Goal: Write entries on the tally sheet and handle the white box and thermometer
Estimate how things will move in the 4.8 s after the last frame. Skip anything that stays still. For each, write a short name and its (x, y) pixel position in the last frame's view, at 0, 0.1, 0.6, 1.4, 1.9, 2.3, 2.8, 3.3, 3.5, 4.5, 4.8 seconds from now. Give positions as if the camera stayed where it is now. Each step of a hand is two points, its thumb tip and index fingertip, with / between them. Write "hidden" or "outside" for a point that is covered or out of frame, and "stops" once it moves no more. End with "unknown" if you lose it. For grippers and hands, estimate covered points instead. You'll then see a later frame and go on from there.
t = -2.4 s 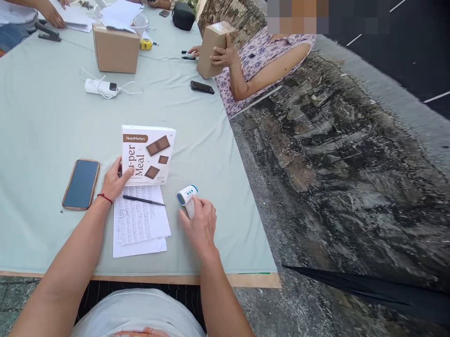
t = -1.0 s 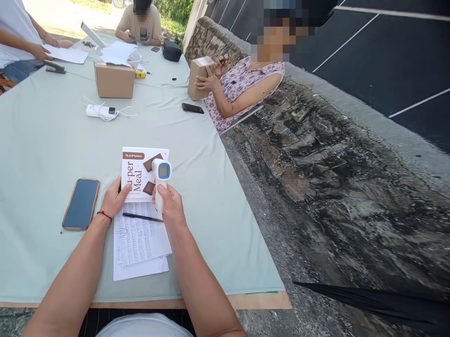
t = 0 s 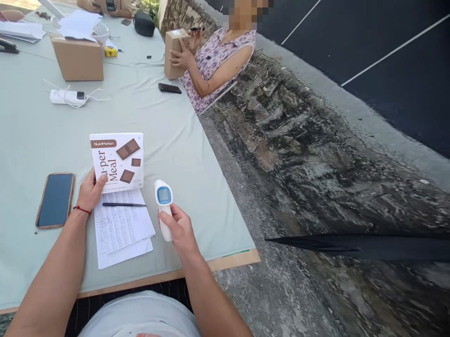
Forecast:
white Su-per Meal box: (117, 162) (117, 162) (122, 163) (135, 170) stops
black pen: (124, 204) (124, 204) (124, 204) (135, 211) (163, 229) (160, 231) (162, 230) stops
left hand: (106, 174)/(106, 167) (106, 173)/(105, 166) (112, 179)/(108, 167) (125, 197)/(112, 168) (126, 199)/(117, 172) stops
right hand: (159, 211)/(159, 212) (163, 214)/(162, 214) (166, 210)/(171, 200) (150, 217)/(150, 218) (146, 227)/(146, 229) (146, 228)/(144, 231) (146, 228)/(145, 230) (146, 229)/(145, 230) (147, 228)/(146, 230) stops

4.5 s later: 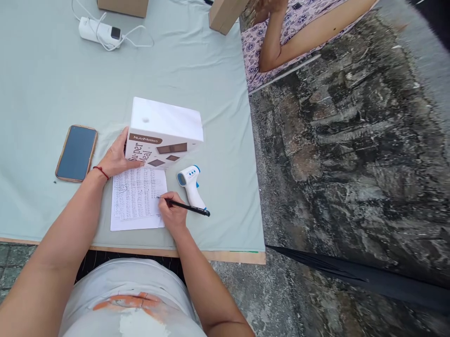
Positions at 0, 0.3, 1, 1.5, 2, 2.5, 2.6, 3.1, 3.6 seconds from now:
white Su-per Meal box: (165, 133) (165, 133) (153, 123) (147, 123) stops
white and blue infrared thermometer: (191, 184) (191, 184) (191, 184) (186, 176) (188, 134) (172, 125) (174, 125) (172, 126) (188, 160)
black pen: (185, 206) (183, 206) (143, 191) (134, 178) stops
left hand: (146, 166)/(142, 135) (146, 166)/(142, 136) (136, 143)/(124, 124) (127, 140)/(122, 125) (124, 139)/(124, 121) stops
right hand: (162, 200)/(161, 201) (162, 200)/(160, 201) (159, 185)/(154, 177) (180, 184)/(190, 174) (174, 142)/(169, 152) (159, 132)/(160, 144) (161, 130)/(160, 144) (160, 131)/(160, 143) (174, 165)/(173, 173)

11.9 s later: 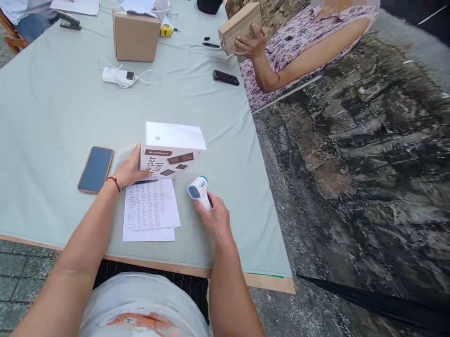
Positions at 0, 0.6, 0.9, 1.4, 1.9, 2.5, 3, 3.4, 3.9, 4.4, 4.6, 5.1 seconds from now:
white Su-per Meal box: (172, 151) (165, 147) (166, 147) (165, 147) (161, 143) (158, 142) (166, 145) (169, 143) stops
white and blue infrared thermometer: (200, 192) (179, 158) (179, 158) (176, 163) (187, 193) (190, 201) (197, 191) (200, 196) stops
black pen: (146, 182) (146, 182) (146, 182) (146, 182) (146, 182) (146, 182) (146, 182) (140, 182) (165, 192) (147, 202) (154, 202) (162, 233)
left hand: (153, 174)/(148, 147) (147, 162)/(146, 149) (147, 162)/(147, 149) (149, 165)/(146, 150) (145, 164)/(140, 148) (146, 163)/(142, 146) (147, 167)/(144, 149) unknown
right hand: (196, 200)/(200, 195) (173, 164)/(170, 169) (172, 165)/(170, 168) (168, 170)/(168, 172) (179, 196)/(179, 199) (183, 204)/(182, 207) (192, 197)/(199, 193) (145, 189)/(139, 181) (180, 206)/(179, 207) (163, 207)/(161, 210) (163, 210)/(162, 212) (152, 240)/(158, 227)

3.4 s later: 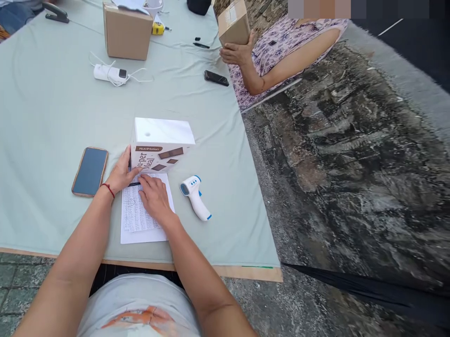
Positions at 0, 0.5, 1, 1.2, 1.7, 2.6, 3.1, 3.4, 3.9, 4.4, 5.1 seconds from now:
white Su-per Meal box: (164, 144) (167, 142) (166, 143) (166, 143) (166, 143) (166, 143) (166, 143) (164, 120) (171, 122) (154, 132) (155, 131)
black pen: (136, 183) (162, 193) (144, 204) (152, 204) (162, 235) (150, 202) (149, 201) (151, 204) (154, 212) (162, 211) (184, 201)
paper tally sheets: (146, 210) (150, 208) (150, 208) (150, 207) (149, 208) (147, 179) (146, 174) (146, 175) (148, 182) (148, 182) (152, 184)
right hand: (141, 190)/(135, 182) (177, 206)/(175, 207) (160, 208)/(158, 211) (161, 210)/(160, 212) (150, 242)/(156, 228) (140, 208)/(142, 194) (140, 205)/(139, 194) (141, 208)/(140, 198) (143, 214)/(141, 204) (150, 210)/(149, 202) (175, 194)/(173, 185)

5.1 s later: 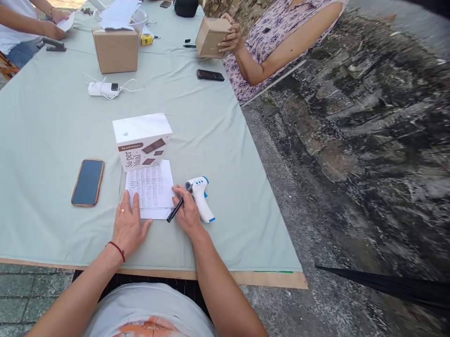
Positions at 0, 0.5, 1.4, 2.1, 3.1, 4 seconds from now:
black pen: (179, 205) (201, 197) (195, 201) (187, 204) stops
left hand: (149, 218)/(137, 195) (163, 216)/(164, 197) (157, 206)/(157, 204) (157, 203)/(157, 207) (158, 207)/(159, 210) (159, 206)/(158, 209)
right hand: (174, 199)/(172, 189) (177, 189)/(176, 188) (179, 188)/(177, 183) (167, 198)/(168, 201) stops

